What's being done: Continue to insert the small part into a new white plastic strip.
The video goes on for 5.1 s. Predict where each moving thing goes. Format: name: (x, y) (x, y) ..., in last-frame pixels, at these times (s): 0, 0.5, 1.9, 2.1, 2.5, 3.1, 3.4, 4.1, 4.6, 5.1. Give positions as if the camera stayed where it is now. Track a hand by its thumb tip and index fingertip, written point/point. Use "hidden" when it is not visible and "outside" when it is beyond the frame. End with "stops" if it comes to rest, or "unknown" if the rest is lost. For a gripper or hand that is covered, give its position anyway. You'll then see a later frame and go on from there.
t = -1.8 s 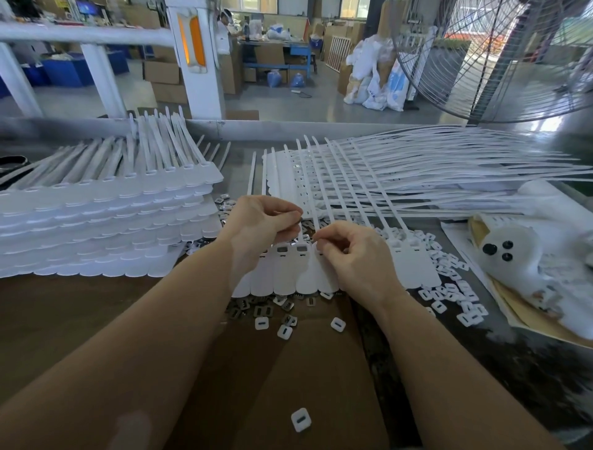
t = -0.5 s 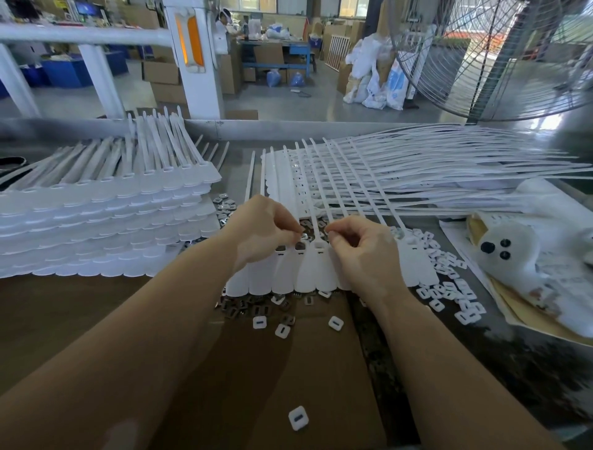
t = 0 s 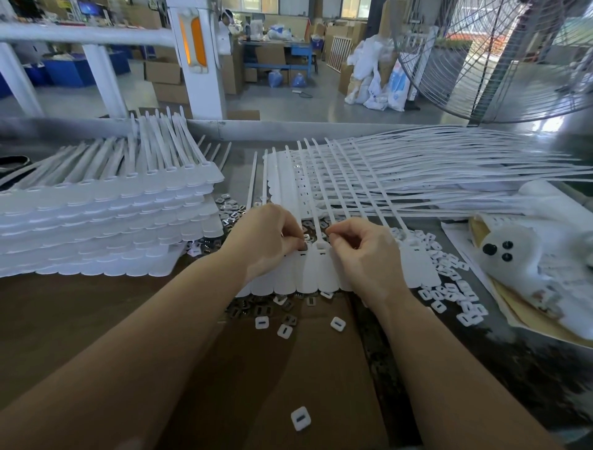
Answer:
small metal insert: (328, 234) (329, 233) (326, 232) (326, 234) (327, 234) (323, 246) (322, 248) stops
left hand: (302, 239)/(304, 242) (324, 235)/(325, 241) (328, 231)/(325, 237) (327, 229)/(324, 236) (326, 231)/(322, 234) (329, 242)/(324, 243) (328, 245)/(324, 242) (265, 231)/(254, 209) (254, 233)/(254, 217) (248, 237)/(253, 222)
right hand: (332, 233)/(324, 230) (336, 231)/(328, 228) (328, 230)/(322, 227) (328, 231)/(326, 224) (332, 228)/(329, 224) (339, 228)/(336, 224) (339, 228)/(336, 224) (325, 236)/(318, 230) (301, 219)/(296, 223) (272, 227)/(265, 222)

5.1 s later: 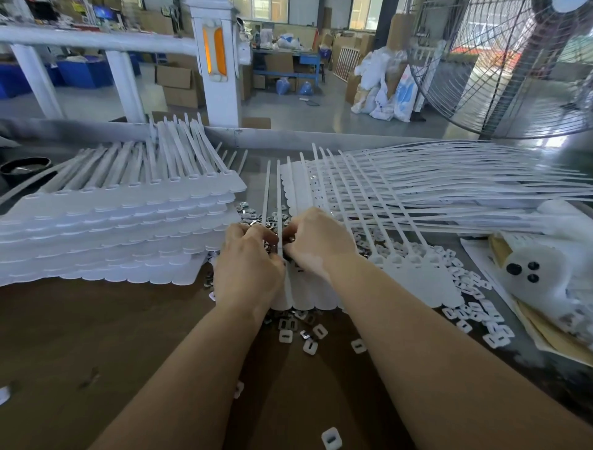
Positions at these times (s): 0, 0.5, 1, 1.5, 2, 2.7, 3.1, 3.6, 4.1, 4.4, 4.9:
white plastic strip of seal ties: (326, 277) (326, 277) (326, 277) (326, 277) (326, 277) (326, 277) (344, 278) stops
small metal insert: (288, 240) (293, 232) (352, 240) (363, 247) (333, 252) (360, 247) (358, 250) (359, 261) stops
small metal insert: hidden hidden hidden hidden hidden hidden hidden hidden (325, 261) (331, 259) (375, 245)
left hand: (269, 248)/(274, 233) (271, 247)/(275, 234) (273, 244)/(277, 235) (277, 245)/(284, 238) (338, 254)/(336, 243) (328, 267)/(332, 266) (329, 267)/(333, 266) (330, 268)/(333, 265) (332, 267)/(330, 268) (337, 265)/(337, 263) (333, 260)/(350, 243)
right hand: (293, 238)/(284, 233) (299, 230)/(288, 228) (360, 239)/(348, 236) (367, 248)/(358, 236) (335, 254)/(331, 248) (364, 245)/(357, 239) (358, 244)/(353, 243) (353, 255)/(362, 257) (325, 261)/(318, 254) (330, 258)/(325, 257) (378, 233)/(374, 236)

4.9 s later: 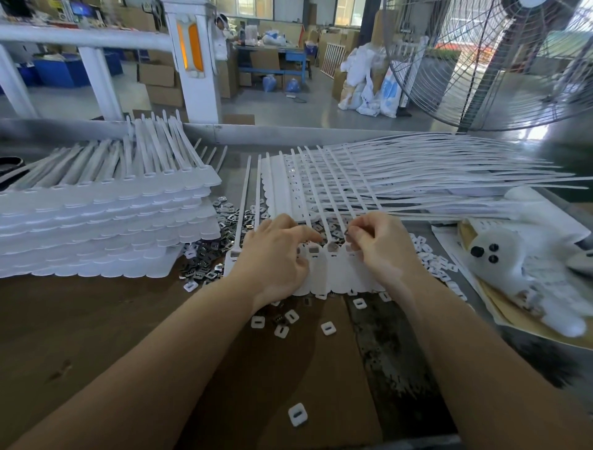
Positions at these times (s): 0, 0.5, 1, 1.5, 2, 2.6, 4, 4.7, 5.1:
small metal insert: (347, 233) (347, 236) (346, 240) (347, 239) (346, 240) (347, 240) (348, 247) stops
left hand: (307, 248)/(323, 233) (329, 233)/(339, 227) (333, 239)/(337, 240) (335, 247)/(328, 244) (331, 239)/(334, 243) (330, 242)/(338, 244) (324, 249)/(336, 256) stops
right hand: (351, 222)/(346, 224) (352, 225)/(348, 226) (351, 229)/(347, 230) (354, 227)/(348, 229) (351, 227)/(347, 230) (350, 231)/(346, 231) (341, 248)/(351, 240) (368, 247)/(344, 245) (368, 247)/(344, 244)

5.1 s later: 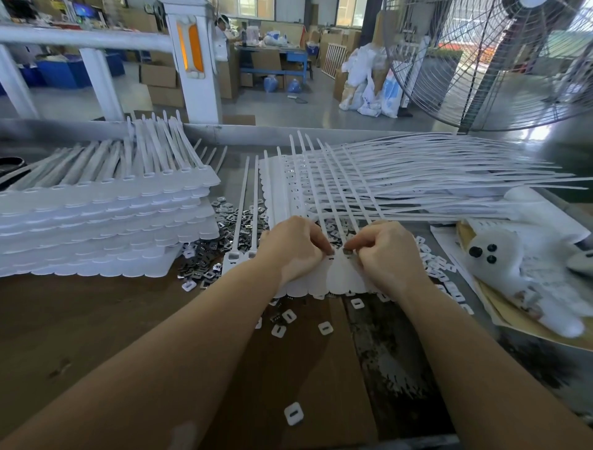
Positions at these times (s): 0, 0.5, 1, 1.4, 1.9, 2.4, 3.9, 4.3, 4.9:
small metal insert: hidden hidden hidden hidden hidden hidden hidden (263, 224) (332, 234)
left hand: (323, 249)/(335, 256) (322, 249)/(335, 256) (321, 249)/(335, 257) (321, 249)/(335, 256) (318, 249)/(334, 258) (268, 220)/(276, 223) (254, 229)/(261, 227) (259, 222)/(264, 225) (342, 242)/(330, 233)
right hand: (366, 247)/(342, 244) (364, 245)/(344, 248) (364, 251)/(343, 249) (362, 247)/(346, 242) (362, 249)/(342, 250) (364, 250)/(345, 247) (363, 250)/(346, 248) (363, 251)/(345, 249) (338, 235)/(329, 229)

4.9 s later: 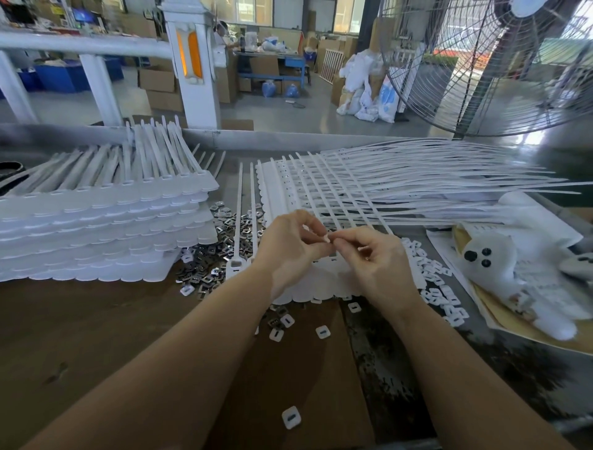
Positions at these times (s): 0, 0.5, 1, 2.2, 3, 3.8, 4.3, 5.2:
small metal insert: (329, 238) (349, 242) (365, 243) (354, 249) hidden hidden hidden hidden
small metal insert: hidden hidden hidden hidden hidden (312, 244) (322, 250) (362, 239)
left hand: (339, 247)/(328, 237) (339, 260)/(342, 253) (330, 269)/(337, 267) (323, 259)/(332, 257) (232, 232)/(236, 231) (311, 244)/(315, 243) (319, 248)/(327, 241) (311, 253)/(319, 256)
right hand: (335, 240)/(326, 233) (353, 238)/(345, 231) (369, 236)/(362, 237) (357, 237)/(349, 235) (357, 243)/(350, 241) (339, 242)/(331, 235) (327, 254)/(316, 244) (364, 243)/(361, 236)

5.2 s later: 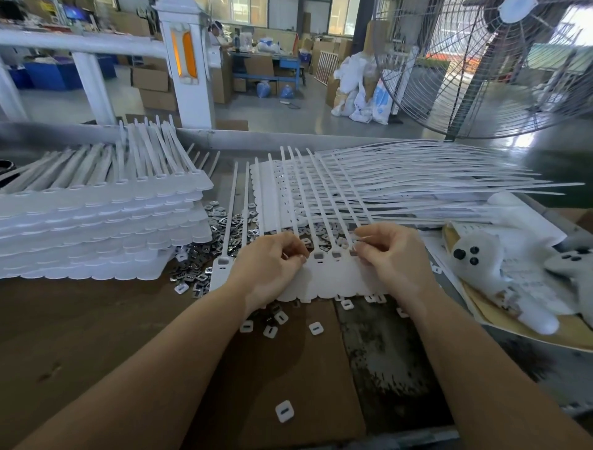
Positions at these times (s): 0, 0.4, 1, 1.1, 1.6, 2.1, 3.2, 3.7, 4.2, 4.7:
small metal insert: (355, 238) (369, 242) (340, 260) (330, 270) (317, 284) (318, 251) (320, 248) (368, 241) (371, 247) (371, 253)
left hand: (304, 252)/(312, 255) (305, 252)/(312, 255) (307, 253)/(313, 255) (313, 258)/(320, 259) (319, 285)/(322, 289) (324, 256)/(326, 255) (315, 242)/(320, 247) (314, 258)/(319, 264) stops
right hand: (356, 242)/(353, 235) (371, 241)/(368, 237) (341, 257)/(335, 255) (330, 267)/(323, 264) (317, 279)/(310, 281) (323, 252)/(312, 251) (324, 248)/(315, 241) (368, 240)/(368, 235) (374, 237)/(368, 242) (367, 249)/(369, 251)

